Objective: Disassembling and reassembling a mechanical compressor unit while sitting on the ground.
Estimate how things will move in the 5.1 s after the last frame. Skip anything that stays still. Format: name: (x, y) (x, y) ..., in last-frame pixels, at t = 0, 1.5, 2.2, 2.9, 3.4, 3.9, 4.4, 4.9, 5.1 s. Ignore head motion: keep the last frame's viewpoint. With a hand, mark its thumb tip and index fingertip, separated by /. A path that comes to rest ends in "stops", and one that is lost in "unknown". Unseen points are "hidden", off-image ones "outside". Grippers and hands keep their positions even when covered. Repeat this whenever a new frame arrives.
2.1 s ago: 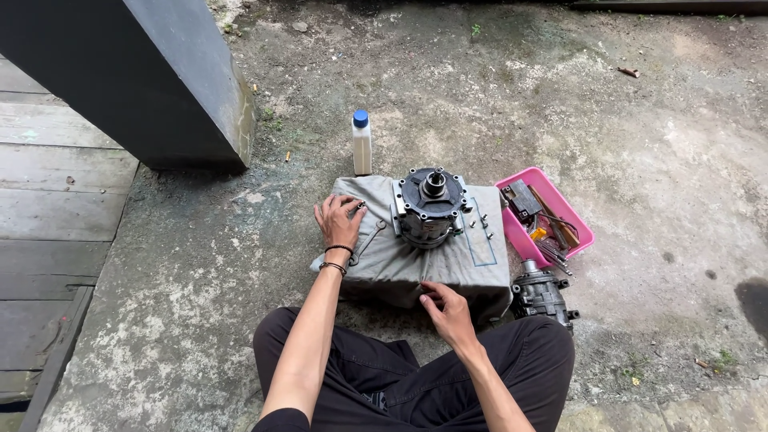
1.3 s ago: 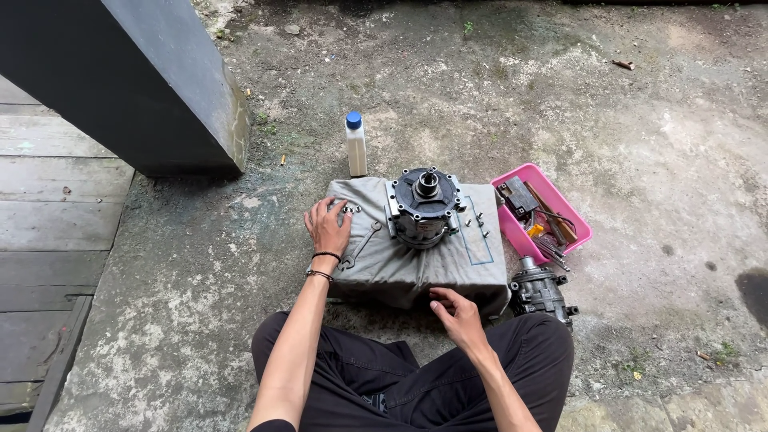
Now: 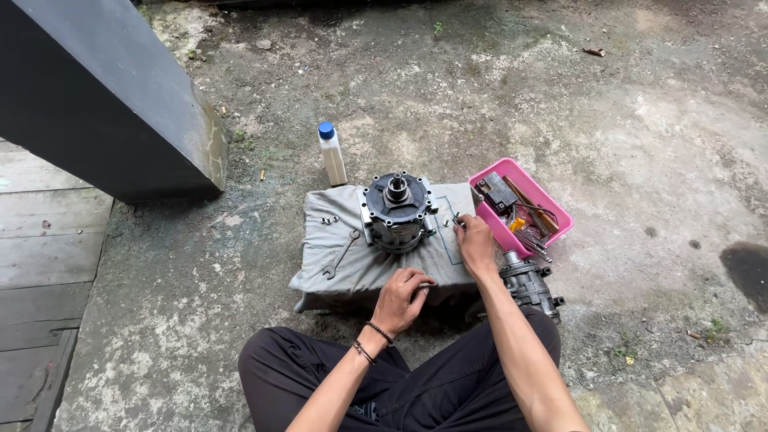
pair of small bolts: (458, 222) (324, 234) stops
pair of small bolts: (450, 221) (450, 221) (450, 221) (446, 209) (453, 214) (463, 243) (320, 226) stops
left hand: (426, 289)/(432, 283) (321, 239)/(320, 229) (408, 267)/(420, 258) (451, 215)/(452, 209) (460, 219)/(471, 209) (463, 248)/(459, 242) (326, 226)/(324, 228) (333, 226)/(328, 224) (331, 225)/(327, 220)
right hand: (455, 227)/(456, 223) (326, 232)/(323, 232) (471, 255)/(473, 243) (460, 251)/(462, 244) (463, 253)/(466, 245) stops

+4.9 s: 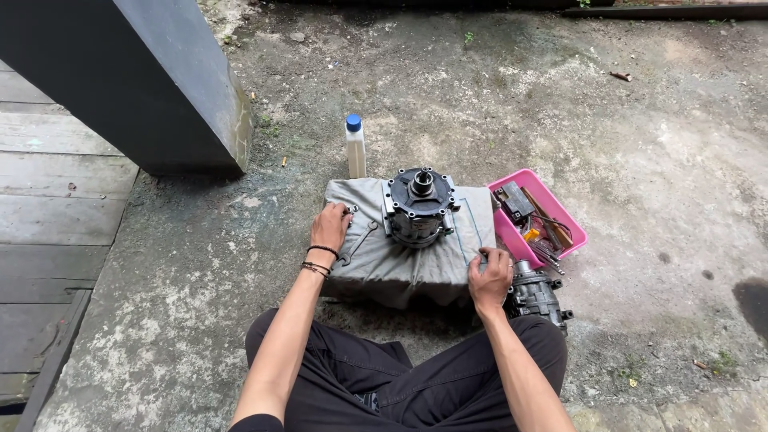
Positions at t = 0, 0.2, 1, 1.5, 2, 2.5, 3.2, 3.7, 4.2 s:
left hand: (349, 216)/(345, 214) (348, 215)/(344, 210) (390, 209)/(371, 183) (432, 189)/(426, 170) (430, 185)/(425, 172) (432, 186)/(427, 174) (425, 231)/(398, 171) (409, 227)/(393, 176) (368, 258)/(365, 237)
right hand: (477, 257)/(479, 251) (477, 258)/(480, 251) (476, 257)/(479, 250) (474, 257)/(477, 249) (473, 258)/(478, 250) (472, 259)/(479, 251) (461, 239)/(474, 210) (443, 202)/(453, 188) (480, 250)/(488, 239)

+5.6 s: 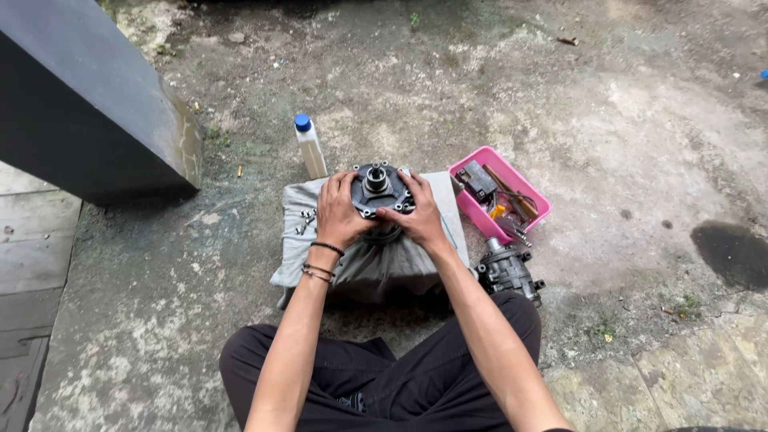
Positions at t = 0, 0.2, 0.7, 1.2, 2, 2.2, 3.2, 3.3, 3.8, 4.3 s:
silver compressor housing: (380, 227) (378, 225) (377, 224) (377, 223) (379, 214) stops
dark round compressor cover with shaft: (378, 190) (376, 186) (373, 187) (377, 185) (395, 152) (386, 157) (401, 154) (412, 154) (462, 171) (463, 210)
thin green O-ring: hidden hidden hidden hidden hidden hidden (370, 171) (368, 173) (321, 172) (325, 180)
left hand: (383, 220)/(358, 173) (376, 217)/(356, 173) (382, 216)/(348, 192) (381, 220)/(338, 180) (369, 223)/(345, 186) (371, 223)/(347, 187) (356, 178)/(365, 172) (350, 177)/(360, 172) (327, 172)/(338, 168) (326, 188)/(336, 184)
right hand: (376, 213)/(398, 171) (376, 210)/(394, 169) (372, 202)/(378, 169) (369, 189)/(377, 169) (392, 146)/(400, 134) (379, 156)/(389, 140) (420, 134)/(411, 134) (435, 131)/(418, 133) (457, 160)/(439, 163) (466, 187)/(447, 192)

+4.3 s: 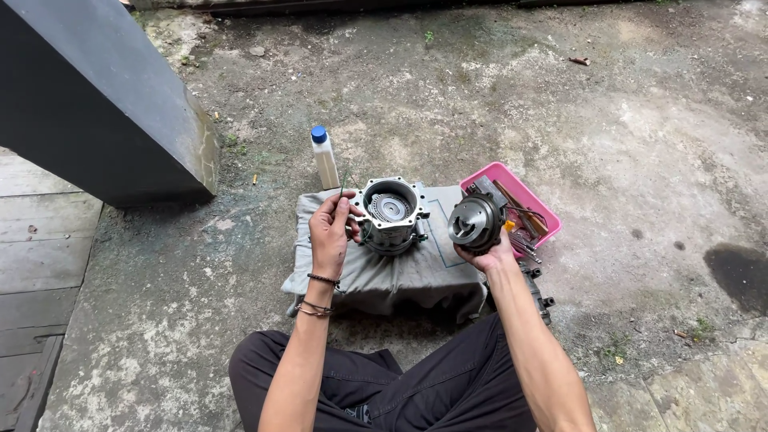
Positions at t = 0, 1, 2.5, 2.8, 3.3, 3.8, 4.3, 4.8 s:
dark round compressor cover with shaft: (475, 223) (451, 235) stops
thin green O-ring: (342, 190) (341, 195) (396, 210) (419, 244) (429, 261) (394, 279) (395, 280) (402, 284)
left hand: (343, 197)/(353, 194) (341, 209)/(350, 205) (389, 220)/(401, 216) (433, 241)/(444, 240) (407, 251)/(412, 248) (363, 274)/(366, 270) (366, 278)/(363, 264) (365, 282)/(363, 268)
right hand: (479, 201)/(459, 205) (465, 221)/(444, 229) (428, 238)/(448, 207) (427, 249)/(446, 206) (458, 246)/(455, 239) (424, 268)/(425, 262) stops

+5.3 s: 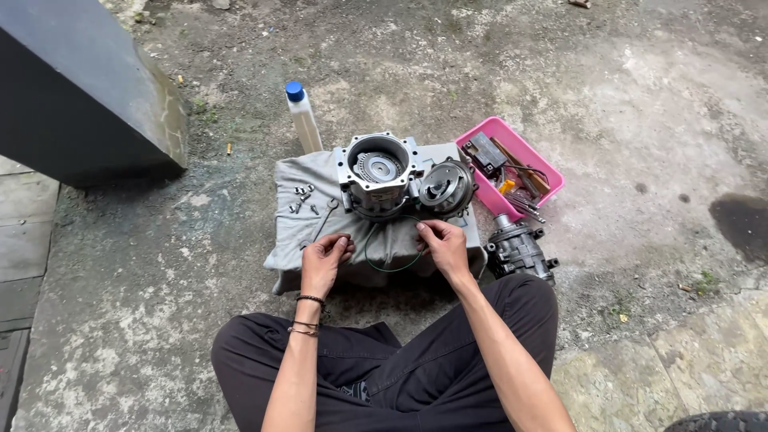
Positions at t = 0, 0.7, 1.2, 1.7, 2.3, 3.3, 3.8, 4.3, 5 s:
thin green O-ring: (395, 246) (422, 225) (434, 237) (432, 243) (435, 240) (429, 232) (390, 277) (329, 252) (333, 250)
left hand: (345, 239)/(349, 237) (343, 238)/(342, 238) (340, 237)/(339, 237) (336, 235)/(337, 235) (336, 234)/(336, 235) (334, 239)/(335, 237) (311, 268)/(313, 262) (302, 258)/(310, 251) (308, 262)/(300, 251)
right hand: (420, 226)/(417, 225) (434, 222)/(431, 216) (433, 235)/(433, 234) (438, 241)/(435, 236) (445, 238)/(447, 233) (448, 240)/(450, 234) (391, 252)/(391, 244) (355, 241)/(362, 236) (373, 244)/(374, 231)

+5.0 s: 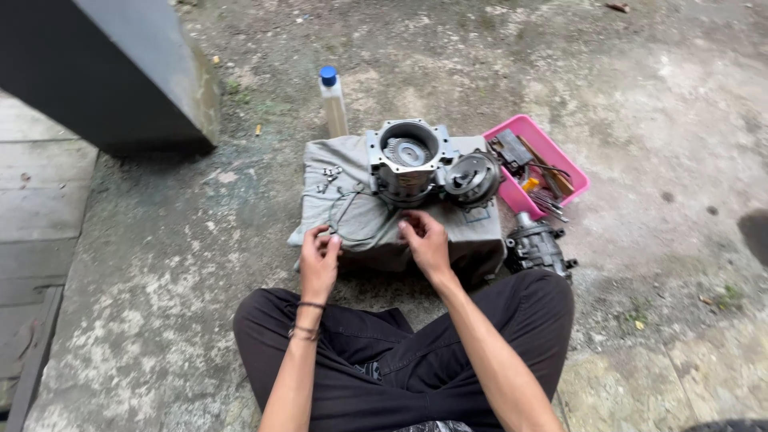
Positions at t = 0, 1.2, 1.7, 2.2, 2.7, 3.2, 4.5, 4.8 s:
black rag: hidden outside outside outside outside outside (443, 279) (442, 286)
left hand: (335, 239)/(327, 229) (209, 427)/(208, 399) outside outside outside outside (374, 263)/(386, 265) (374, 281)/(379, 278)
right hand: (400, 226)/(401, 214) (593, 338)/(595, 327) (605, 406)/(608, 394) outside outside outside (527, 253)/(523, 263) (548, 254)/(538, 274)

